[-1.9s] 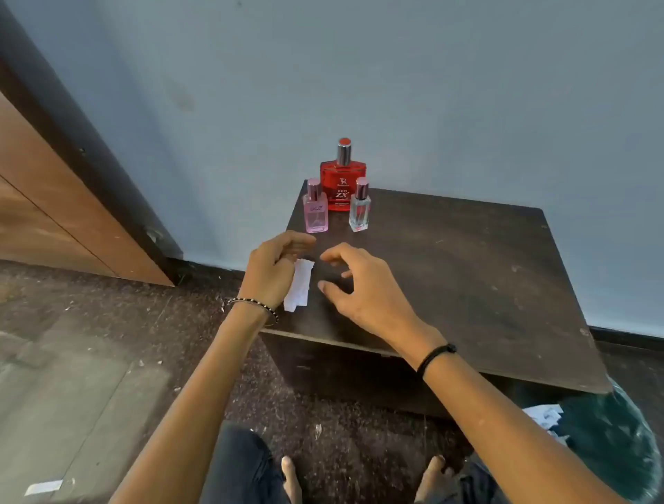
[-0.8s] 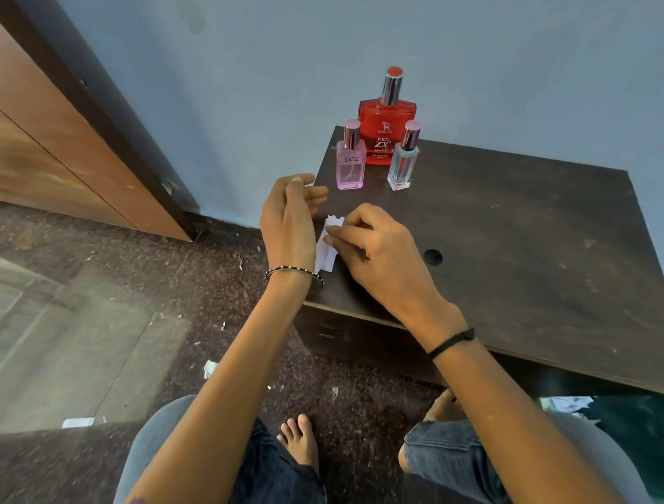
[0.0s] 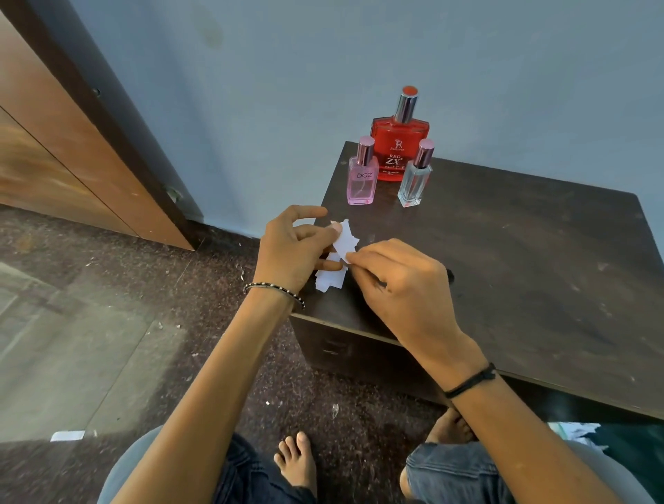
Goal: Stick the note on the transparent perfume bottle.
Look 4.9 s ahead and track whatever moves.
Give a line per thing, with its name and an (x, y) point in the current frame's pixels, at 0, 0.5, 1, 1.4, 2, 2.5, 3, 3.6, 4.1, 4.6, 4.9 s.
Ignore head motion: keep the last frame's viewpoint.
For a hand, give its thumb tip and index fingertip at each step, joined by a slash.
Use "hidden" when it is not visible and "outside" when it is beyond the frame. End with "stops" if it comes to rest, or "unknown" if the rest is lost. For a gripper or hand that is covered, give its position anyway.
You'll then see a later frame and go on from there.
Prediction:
clear glass perfume bottle: (414, 182) (414, 182) (414, 182) (414, 182) (441, 188) (466, 219) (471, 225) (504, 211) (508, 223) (501, 232) (485, 229)
rose metallic bottle cap: (423, 154) (423, 154) (423, 154) (423, 154) (465, 157) (467, 178) (448, 181) (457, 190) (451, 186) (453, 193) (458, 193)
white paper strip: (344, 241) (365, 234) (394, 223) (409, 232) (402, 229) (439, 207) (441, 203) (463, 198) (461, 198) (462, 205) (464, 209)
left hand: (336, 225)/(326, 213) (329, 226)/(330, 225) (404, 208)/(380, 200) (411, 204)/(405, 206) (395, 213)/(401, 203) (432, 177)/(453, 186) (445, 167)/(454, 182) (449, 178)/(464, 181) (446, 175)/(465, 177) (452, 178)/(462, 184) (455, 182)/(472, 192)
right hand: (357, 262)/(356, 254) (381, 249)/(384, 243) (412, 243)/(411, 231) (427, 199)/(438, 185) (432, 180)/(446, 182) (459, 211)/(453, 210) (462, 225)/(460, 230) (467, 206)/(478, 198) (516, 185)/(473, 186) (487, 206)/(485, 180) (462, 220)/(469, 187)

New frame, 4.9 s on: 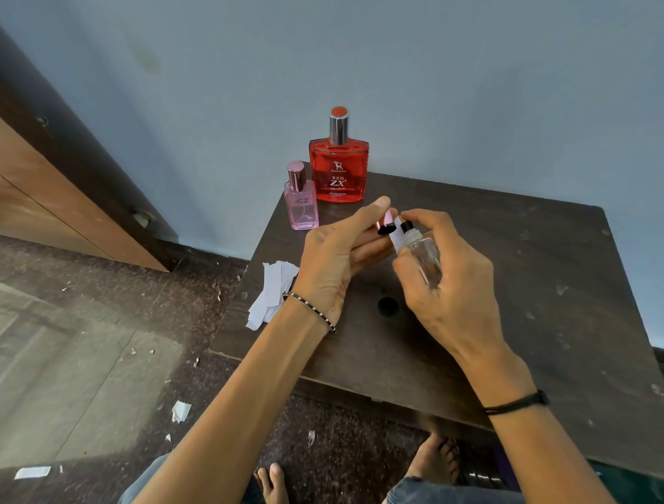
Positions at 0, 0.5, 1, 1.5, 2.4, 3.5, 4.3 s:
clear glass perfume bottle: (423, 258) (416, 265) (418, 263) (449, 251) (415, 243) (455, 228) (440, 187)
rose metallic bottle cap: (386, 221) (386, 224) (384, 221) (387, 218) (386, 209) (447, 184) (455, 153)
white paper strip: (397, 237) (396, 244) (399, 239) (407, 228) (398, 210) (402, 237) (428, 225)
left hand: (387, 208)/(403, 219) (386, 211)/(396, 219) (385, 210)/(397, 218) (386, 206)/(397, 210) (377, 205)/(394, 202) (390, 230)/(399, 221) (429, 226)/(391, 196)
right hand: (397, 249)/(403, 212) (385, 259)/(397, 220) (389, 254)/(401, 215) (425, 244)/(450, 217) (407, 247)/(419, 221) (462, 228)/(472, 205) (440, 192)/(459, 162)

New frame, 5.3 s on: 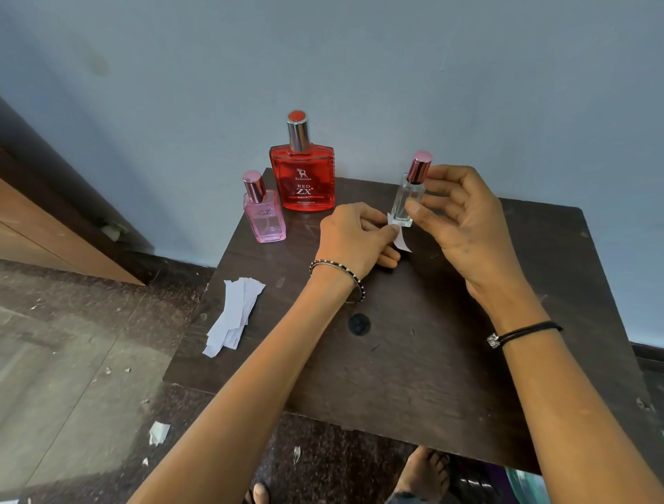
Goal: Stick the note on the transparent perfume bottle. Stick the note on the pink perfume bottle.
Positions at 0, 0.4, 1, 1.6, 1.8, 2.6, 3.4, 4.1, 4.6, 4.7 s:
pink perfume bottle: (265, 216) (265, 216) (265, 216) (265, 216) (265, 216) (265, 216) (265, 216) (308, 248) (348, 281) (355, 282)
rose metallic bottle cap: (419, 167) (406, 173) stops
pink metallic bottle cap: (254, 186) (254, 186) (254, 186) (254, 186) (254, 186) (254, 186) (254, 186) (306, 203) (326, 229) (335, 231)
white paper strip: hidden hidden hidden hidden hidden (231, 284) (259, 271) (263, 268) (325, 257) (328, 270)
left hand: (394, 229)/(388, 225) (394, 230)/(372, 212) (375, 220)/(366, 211) (348, 251)/(349, 251) (310, 259)/(314, 258) (210, 256)/(219, 261) (245, 248)/(244, 251) (245, 241)/(259, 235) (316, 214)/(336, 229) (338, 213)/(346, 235)
right hand: (408, 207)/(426, 174) (398, 211)/(415, 177) (401, 218)/(421, 183) (389, 268)/(405, 239) (320, 288)/(330, 260) (233, 293)/(233, 280) (264, 236)/(290, 208) (284, 244)/(311, 231) (328, 257)/(325, 253) (332, 256)/(328, 262)

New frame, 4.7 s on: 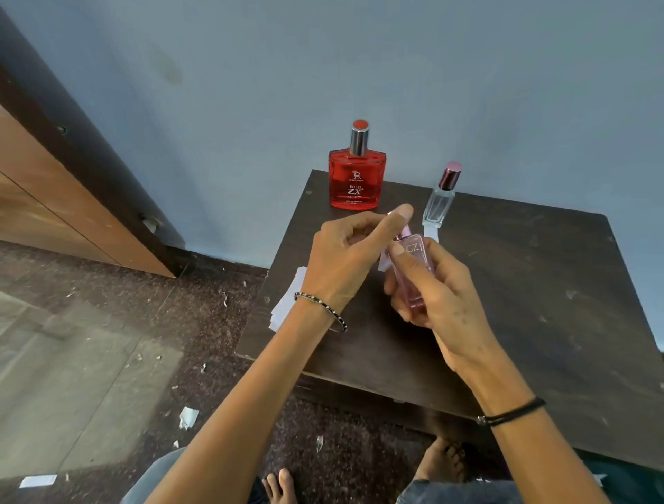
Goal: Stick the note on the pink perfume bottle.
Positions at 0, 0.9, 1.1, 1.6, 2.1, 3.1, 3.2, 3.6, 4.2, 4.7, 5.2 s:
pink perfume bottle: (413, 270) (424, 268) (420, 269) (419, 272) (419, 270) (429, 272) (426, 277) (463, 261) (456, 258) (453, 255) (468, 256)
pink metallic bottle cap: (400, 224) (382, 210) (385, 214) (389, 222) (387, 222) (396, 219) (393, 217) (397, 208) (409, 207) (433, 216) (456, 214)
white paper strip: (385, 260) (385, 237) (389, 238) (392, 247) (392, 246) (400, 243) (398, 239) (404, 231) (415, 228) (427, 253) (442, 255)
left hand: (398, 209)/(400, 230) (381, 197)/(388, 212) (384, 200)/(391, 214) (391, 207)/(394, 220) (391, 206)/(395, 219) (396, 204)/(403, 217) (393, 202)/(402, 214) (393, 202)/(401, 205) (399, 196)/(413, 205) (424, 209)/(436, 220) (438, 200)/(450, 223)
right hand: (395, 246)/(387, 253) (416, 239)/(405, 205) (401, 248)/(401, 217) (387, 265)/(400, 227) (388, 266)/(401, 227) (395, 286)/(419, 246) (394, 292)/(417, 251) (424, 267)/(464, 227) (440, 247)/(444, 228) (448, 235)/(467, 228) (476, 231)/(483, 227)

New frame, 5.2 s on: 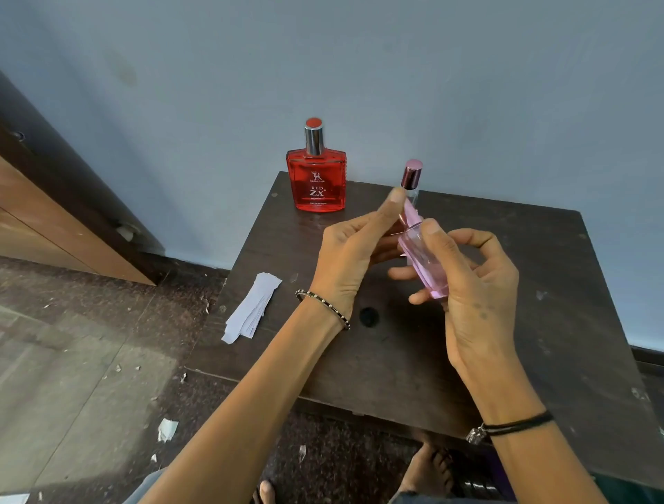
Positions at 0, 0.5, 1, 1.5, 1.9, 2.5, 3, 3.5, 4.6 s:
pink perfume bottle: (427, 259) (486, 255) (496, 240) (470, 192) (468, 192) (466, 195) (455, 202) (456, 204) (450, 208)
pink metallic bottle cap: (410, 214) (484, 207) (509, 192) (489, 153) (486, 156) (485, 160) (469, 170) (469, 176) (465, 178)
white paper strip: (405, 258) (422, 259) (443, 267) (450, 247) (452, 244) (450, 240) (446, 240) (448, 242) (441, 245)
left hand: (395, 200)/(411, 223) (405, 246)/(418, 236) (437, 260)/(438, 239) (442, 234)/(443, 224) (448, 231)/(448, 227) (445, 231)/(444, 225) (441, 229)/(437, 231) (444, 231)/(438, 229) (314, 263)/(322, 261)
right hand: (432, 232)/(444, 227) (498, 230)/(502, 223) (504, 222)/(507, 208) (475, 181)/(482, 169) (472, 183)/(479, 172) (470, 187)/(479, 176) (456, 197)/(465, 182) (452, 216)/(470, 186) (328, 297)/(338, 261)

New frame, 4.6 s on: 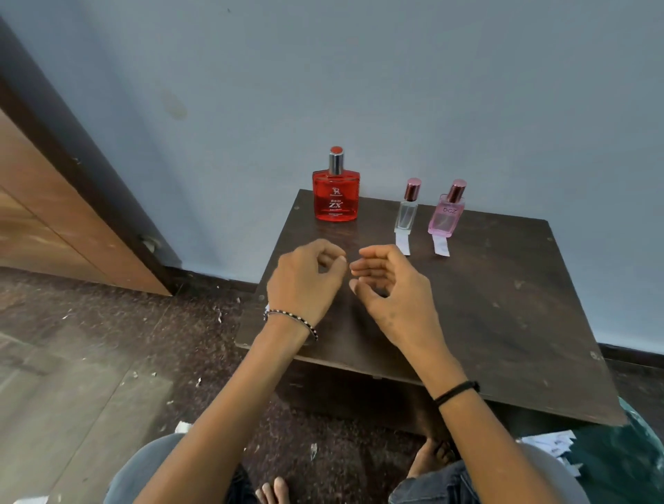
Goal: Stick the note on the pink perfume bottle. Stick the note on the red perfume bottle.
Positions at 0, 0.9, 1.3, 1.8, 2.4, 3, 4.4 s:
white paper strip: hidden hidden hidden hidden (296, 294) (305, 267) (340, 256)
left hand: (341, 257)/(346, 255) (270, 260)/(278, 264) (274, 260)/(283, 263) (275, 261)/(283, 264) (275, 261)/(284, 264) (282, 269)/(288, 275) (302, 290)/(300, 290)
right hand: (352, 283)/(360, 255) (268, 327)/(284, 273) (279, 325)/(288, 276) (290, 326)/(288, 290) (297, 296)/(290, 287) (304, 272)/(300, 265) (349, 247)/(350, 248)

